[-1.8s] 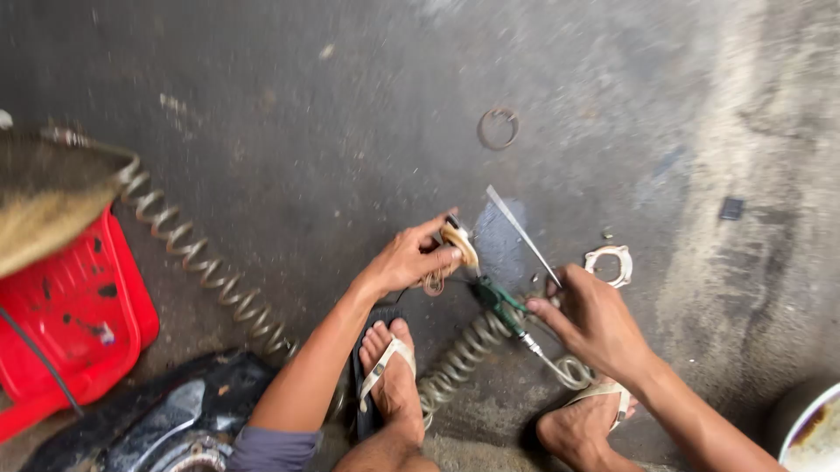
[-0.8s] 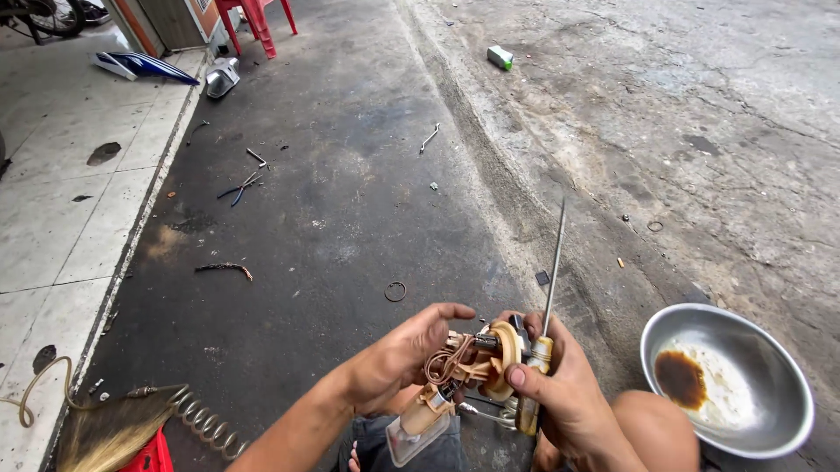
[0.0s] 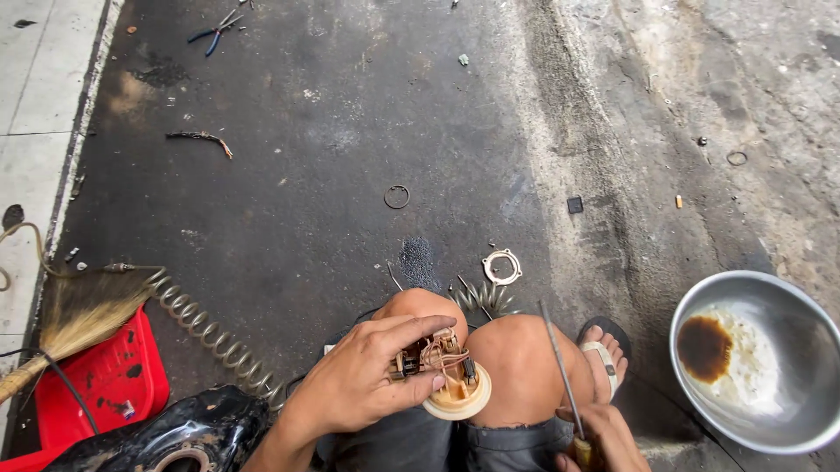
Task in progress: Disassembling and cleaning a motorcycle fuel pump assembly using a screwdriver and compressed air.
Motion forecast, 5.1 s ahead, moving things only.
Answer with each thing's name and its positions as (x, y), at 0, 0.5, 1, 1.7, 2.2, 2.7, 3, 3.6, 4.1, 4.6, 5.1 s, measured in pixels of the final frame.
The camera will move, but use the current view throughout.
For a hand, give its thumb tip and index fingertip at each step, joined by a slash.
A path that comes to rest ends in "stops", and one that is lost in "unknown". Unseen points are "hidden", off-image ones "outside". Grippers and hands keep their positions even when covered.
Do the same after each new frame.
beige fuel pump assembly: (446, 372) (450, 342) (451, 326) (450, 309) (455, 328) (452, 353) (453, 361) (449, 357) stops
yellow-handled screwdriver: (568, 393) (499, 426) (502, 419) (500, 397) (483, 380) (492, 357) (501, 338) (486, 306) (473, 289) (473, 284) (474, 280)
small brown plastic clip: hidden hidden hidden hidden hidden hidden hidden (461, 340) (455, 319) (457, 314) (460, 311)
left hand: (432, 386)/(448, 328) (438, 356)/(445, 308) (439, 322)/(445, 284) (448, 301)/(445, 267) (456, 323)/(448, 283) (449, 359)/(444, 306) (459, 383)/(433, 320) (446, 369)/(437, 303) (440, 385)/(434, 311) (440, 388)/(434, 328) (441, 384)/(436, 329)
right hand: (553, 455)/(561, 417) (535, 443)/(545, 450) (532, 449)/outside (519, 431)/(523, 444) (497, 418)/(504, 419) (584, 464)/(592, 442) (485, 382)/(475, 343) (476, 346)/(467, 343) (474, 303)/(467, 328) (471, 295)/(471, 330) (477, 294)/(473, 323)

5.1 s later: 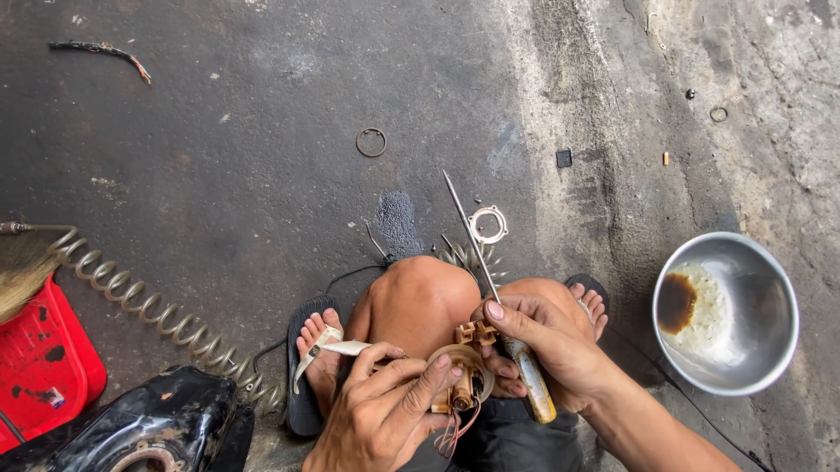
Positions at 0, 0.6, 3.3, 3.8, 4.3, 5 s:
beige fuel pump assembly: (458, 383) (463, 433) (446, 312) (442, 334) (445, 386) (431, 355)
yellow-handled screwdriver: (496, 298) (757, 336) (559, 260) stops
small brown plastic clip: (475, 333) (763, 463) hidden (524, 254) stops
left hand: (448, 412)/(449, 360) (460, 456)/(453, 407) (436, 335)/(446, 316) (434, 358)/(447, 320) (438, 430)/(454, 375) (438, 384)/(449, 368)
right hand: (493, 307)/(487, 341) (726, 322)/(667, 314) unknown

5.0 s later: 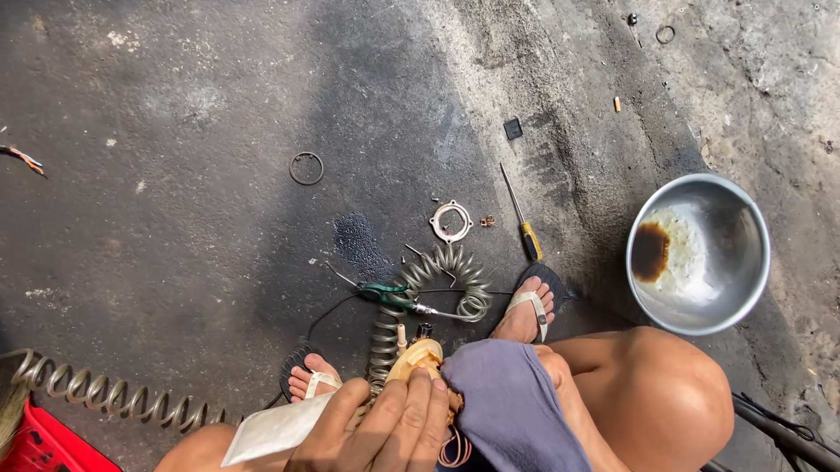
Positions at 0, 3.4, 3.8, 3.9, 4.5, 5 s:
beige fuel pump assembly: (420, 374) (385, 339) (371, 319) (405, 324) (443, 340) (439, 336)
left hand: (435, 401)/(442, 385) (348, 318)/(367, 292) (332, 301)/(356, 279) (382, 322)/(374, 287) (459, 380)/(461, 356) (449, 372)/(450, 345)

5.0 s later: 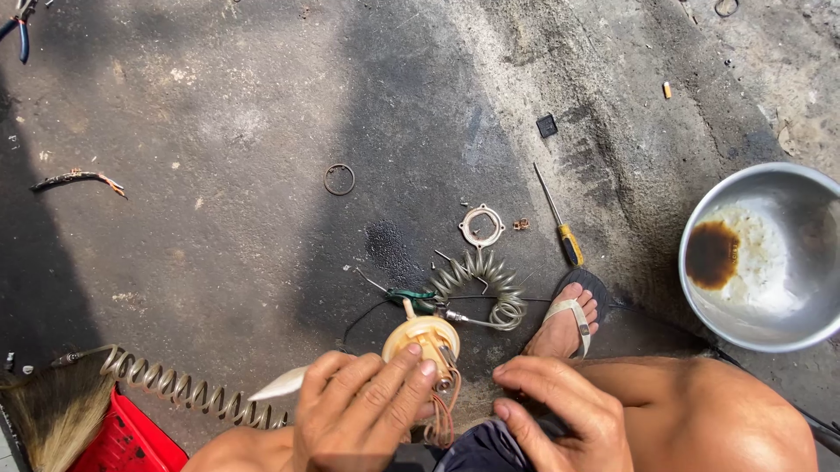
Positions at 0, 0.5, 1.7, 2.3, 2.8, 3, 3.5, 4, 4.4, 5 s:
beige fuel pump assembly: (423, 354) (315, 256) (165, 244) (193, 254) (190, 257) (191, 273) (205, 303) (155, 328) (152, 333) (146, 335)
green air blow gun with coiled hose: (412, 298) (412, 298) (383, 271) (391, 265) (401, 253) (397, 262) (406, 269) (385, 311) stops
left hand: (432, 390)/(427, 364) (323, 283)/(306, 254) (147, 255)/(120, 218) (150, 248)/(167, 223) (143, 248)/(165, 214) (148, 267)/(173, 229) (167, 297)/(206, 251) (143, 305)/(168, 272) (139, 314)/(162, 277) (132, 315)/(162, 278)
right hand: (500, 411)/(502, 383) (451, 311)/(444, 322) (377, 297)/(365, 275) (376, 285)/(372, 279) (388, 277)/(383, 292) (388, 288)/(385, 298) (399, 296)/(396, 300) (366, 339)/(358, 337) (362, 341)/(355, 338) (368, 336)/(360, 336)

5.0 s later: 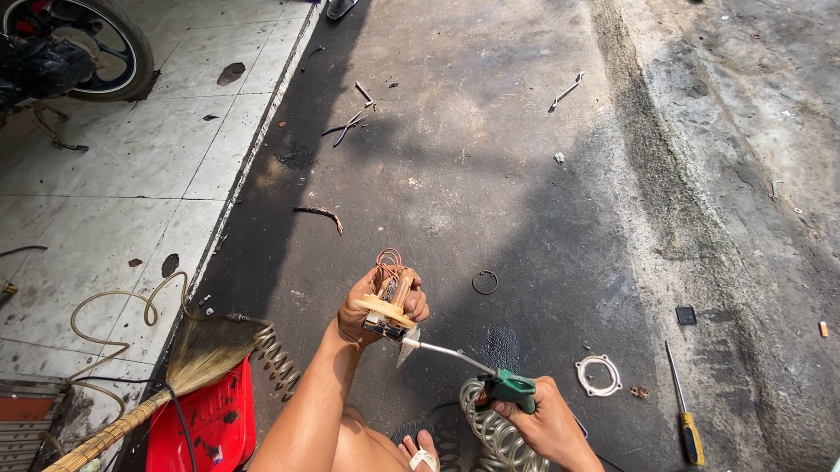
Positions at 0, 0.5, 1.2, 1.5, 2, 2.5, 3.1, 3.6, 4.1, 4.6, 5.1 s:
beige fuel pump assembly: (387, 305) (429, 314) (442, 307) (441, 307) (441, 303) (442, 301) (445, 293) (445, 293) (445, 293) stops
green air blow gun with coiled hose: (512, 388) (554, 373) (556, 372) (555, 374) (553, 371) (553, 371) (565, 375) (561, 376) stops
left hand: (392, 289)/(413, 279) (417, 298)/(432, 282) (454, 319)/(459, 292) (452, 317)/(458, 291) (453, 318)/(460, 294) (454, 315)/(460, 295) (449, 309)/(462, 292) (447, 308)/(463, 292) (448, 309)/(463, 293) (451, 315)/(458, 291) (449, 317)/(458, 289)
right hand: (489, 405)/(481, 403) (533, 392)/(522, 386) (556, 391)/(557, 396) (561, 395)/(554, 394) (569, 400)/(554, 392) (561, 397)/(555, 395) (572, 397)/(562, 400) (568, 397)/(561, 403) (570, 399)/(561, 402) (566, 401)/(561, 409) (567, 400)/(554, 399)

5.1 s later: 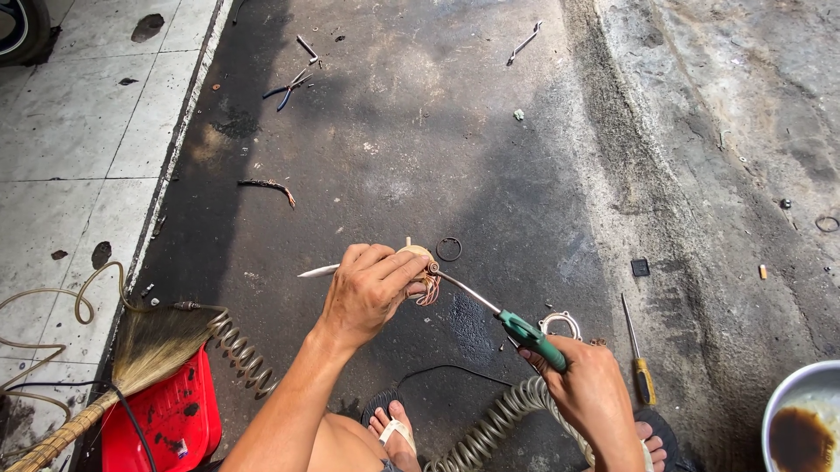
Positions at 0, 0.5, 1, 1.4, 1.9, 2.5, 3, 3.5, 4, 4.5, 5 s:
beige fuel pump assembly: (415, 269) (418, 266) (417, 263) (421, 264) (416, 287) (413, 287) (411, 288) (447, 312) (485, 357) (487, 366) (488, 369)
green air blow gun with coiled hose: (530, 338) (537, 336) (535, 343) (543, 341) (548, 313) (484, 372) (470, 366) (470, 366) hidden hidden hidden
left hand: (422, 286)/(429, 258) (428, 287)/(437, 260) (428, 286)/(437, 258) (428, 284)/(442, 257) (405, 289)/(407, 255) (402, 284)/(408, 250) (394, 263)/(409, 254) (432, 287)/(445, 278) (477, 366)/(473, 353) (477, 384)/(480, 377) (477, 394)/(478, 386)
right hand: (541, 358)/(529, 357) (541, 355)/(535, 359) (549, 365)/(540, 368) (546, 359)/(545, 367) (528, 330)/(544, 326) (486, 401)/(510, 373) (465, 349)/(476, 322) (473, 341)/(497, 315) (497, 370)/(524, 339) (497, 376)/(524, 346) (501, 378)/(525, 352)

